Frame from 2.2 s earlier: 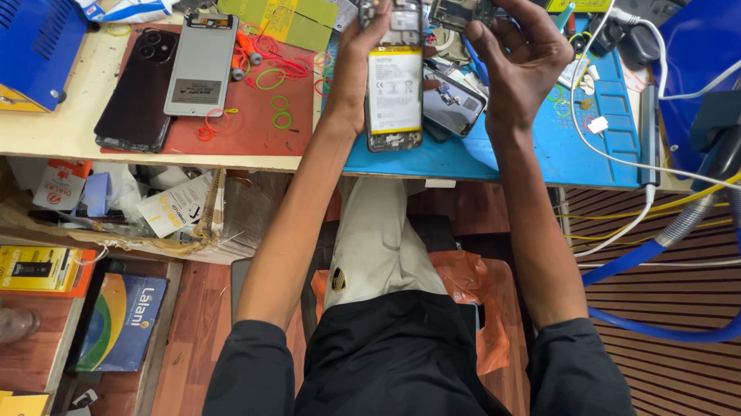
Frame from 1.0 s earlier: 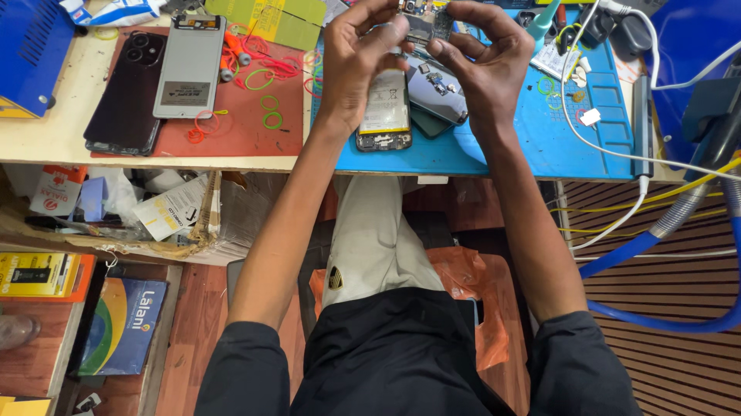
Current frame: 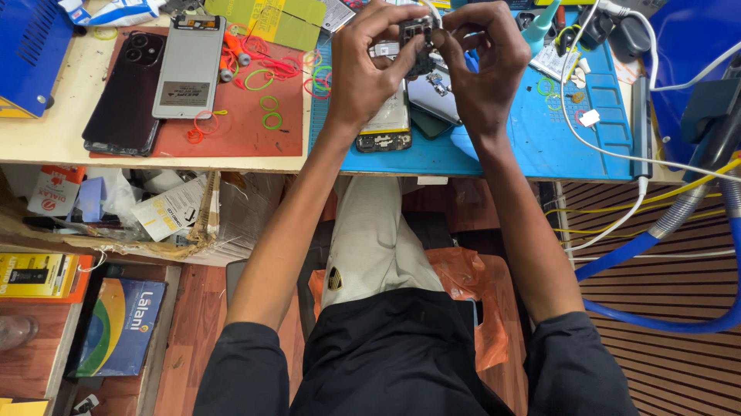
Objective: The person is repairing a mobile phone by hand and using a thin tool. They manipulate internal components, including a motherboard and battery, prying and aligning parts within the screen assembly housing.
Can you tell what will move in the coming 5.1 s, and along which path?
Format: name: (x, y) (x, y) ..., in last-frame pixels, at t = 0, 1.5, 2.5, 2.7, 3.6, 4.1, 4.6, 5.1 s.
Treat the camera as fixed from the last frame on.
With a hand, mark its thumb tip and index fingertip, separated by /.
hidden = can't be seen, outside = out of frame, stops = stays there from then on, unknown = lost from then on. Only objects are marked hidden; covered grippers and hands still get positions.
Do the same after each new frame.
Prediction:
phone motherboard: (417, 44) (413, 46) (411, 44) (407, 41) (398, 29) (399, 30) (398, 28) (413, 23)
left hand: (420, 42)/(425, 15) (428, 49)/(432, 31) (425, 50)/(429, 30) (420, 39)/(423, 23) (397, 29)/(405, 8) (397, 28)/(404, 7) (395, 26)/outside (415, 38)/(418, 5)
right hand: (434, 32)/(452, 21) (435, 41)/(451, 36) (434, 36)/(435, 25) (434, 39)/(441, 31) (457, 23)/(458, 5) (447, 29)/(452, 9) (437, 45)/(434, 30) (429, 38)/(437, 25)

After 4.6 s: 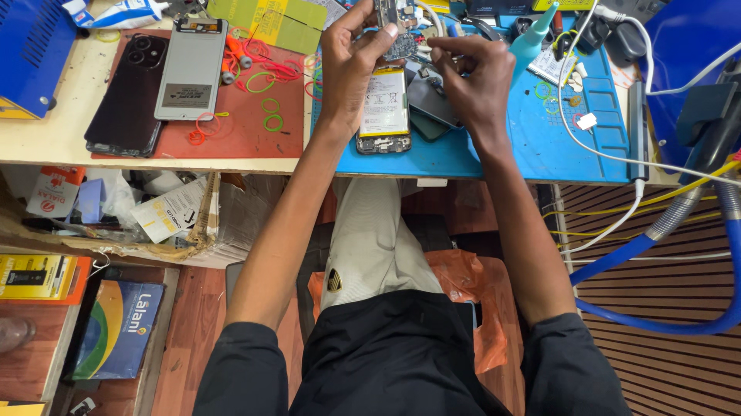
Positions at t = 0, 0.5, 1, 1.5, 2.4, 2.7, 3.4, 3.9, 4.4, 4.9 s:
phone motherboard: (397, 29) (412, 25) (418, 26) (420, 25) (412, 25) (417, 22) (402, 36) (404, 37) (403, 38) (401, 20)
left hand: (394, 27)/(398, 1) (414, 39)/(417, 7) (419, 48)/(425, 24) (419, 45)/(422, 15) (405, 36)/(396, 2) (419, 37)/(423, 35) (411, 38)/(411, 40) (411, 36)/(412, 39) (414, 40)/(415, 43) (389, 23)/(381, 0)
right hand: (435, 47)/(433, 32) (427, 39)/(436, 27) (427, 38)/(435, 30) (437, 40)/(445, 38) (430, 48)/(456, 23) (431, 45)/outside (439, 39)/(455, 18) (429, 45)/(442, 23) (425, 48)/(434, 29) (437, 47)/(439, 36)

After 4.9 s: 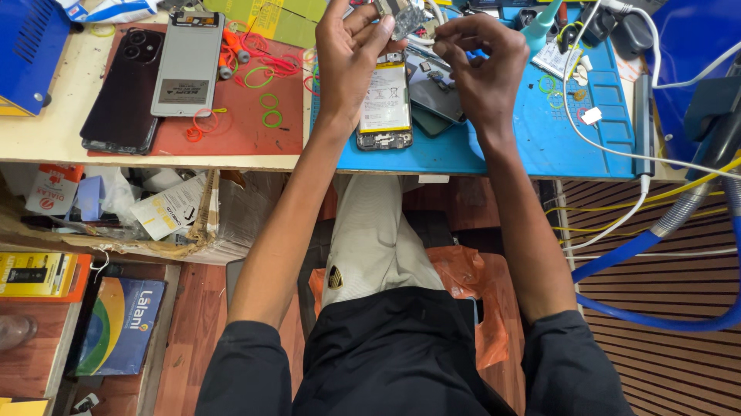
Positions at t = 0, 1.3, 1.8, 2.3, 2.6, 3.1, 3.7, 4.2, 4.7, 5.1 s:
phone motherboard: (402, 15) (423, 38) (438, 20) (424, 29) (425, 28) (427, 24) (400, 32) (407, 43) (403, 42) (411, 49)
left hand: (390, 18)/outside (391, 27)/(389, 23) (414, 20)/outside (407, 23)/(433, 36) (397, 12)/(424, 28) (400, 15)/(423, 30) (415, 35)/outside (416, 45)/(409, 11) (412, 37)/(412, 17) (412, 44)/(419, 34)
right hand: (438, 43)/(441, 31) (457, 31)/(444, 8) (454, 25)/outside (449, 31)/(444, 6) (462, 20)/(463, 8) (445, 40)/(460, 9) (456, 34)/(448, 19) (443, 54)/(441, 44) (488, 0)/(489, 1) (465, 17)/outside

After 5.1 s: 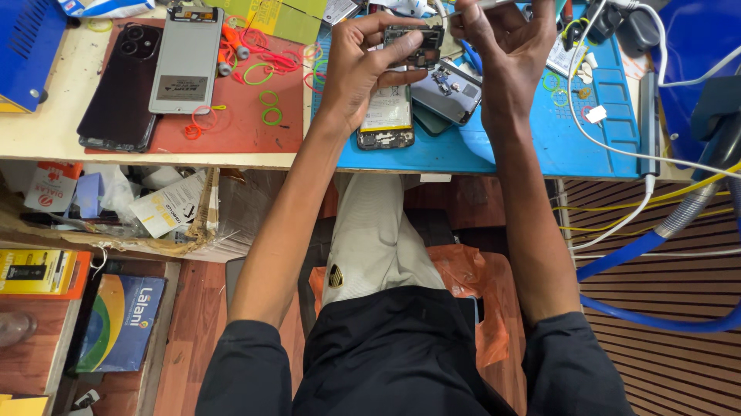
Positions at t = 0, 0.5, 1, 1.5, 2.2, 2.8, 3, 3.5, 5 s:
thin silver knife tool: (484, 5) (483, 8) (481, 15) (499, 13) (508, 35) (506, 39) stops
left hand: (414, 40)/(421, 30) (423, 40)/(428, 18) (422, 38)/(427, 34) (428, 35)/(428, 12) (422, 38)/(422, 21) (424, 43)/(426, 26) (423, 43)/(426, 27) stops
right hand: (468, 12)/outside (454, 21)/outside (445, 24)/(470, 11) (462, 18)/(486, 4) (454, 17)/(474, 12) (448, 24)/(464, 25) (449, 24)/(465, 24) (445, 26)/(462, 27) (444, 29)/(465, 29)

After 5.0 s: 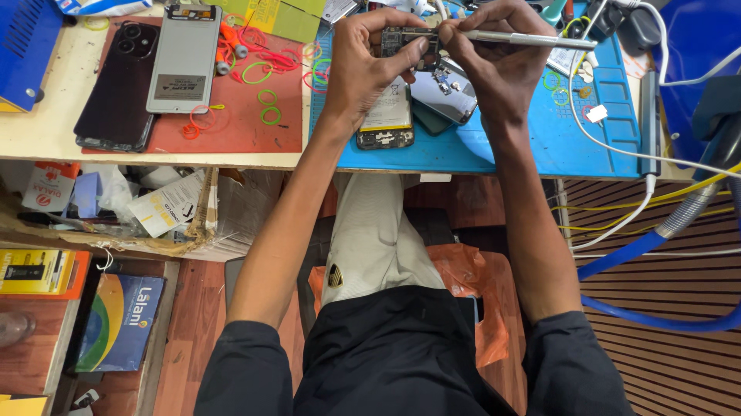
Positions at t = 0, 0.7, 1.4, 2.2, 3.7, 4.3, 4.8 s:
right hand: (446, 26)/(467, 25) (450, 26)/(470, 27) (461, 21)/(481, 24) (464, 20)/(487, 25) (455, 19)/(476, 23) (449, 24)/(471, 24) (446, 29)/(466, 25)

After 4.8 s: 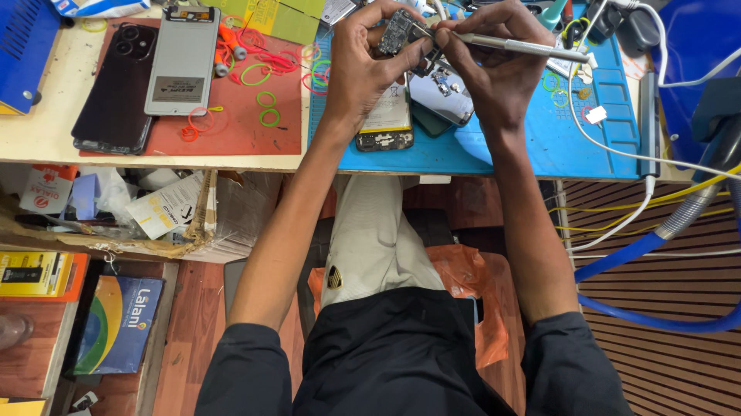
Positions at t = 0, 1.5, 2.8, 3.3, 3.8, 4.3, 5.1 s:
opened phone housing with battery: (387, 94) (387, 94) (387, 94) (377, 87) (377, 75) (400, 41) (393, 51)
phone motherboard: (409, 39) (422, 25) (425, 74) (425, 74) (425, 74) hidden hidden
thin silver knife tool: (504, 44) (469, 16) hidden hidden hidden hidden hidden
left hand: (431, 46)/(420, 22) (416, 39)/(411, 6) (382, 14)/(377, 2) (359, 36)/(338, 23) (351, 11)/(343, 16) outside/(413, 6) outside/(412, 16)
right hand: (443, 30)/(463, 26) (464, 23)/(471, 17) (452, 38)/(449, 32) (413, 51)/(416, 45) (413, 54)/(405, 36) (427, 36)/(434, 25) (426, 37)/(436, 41)

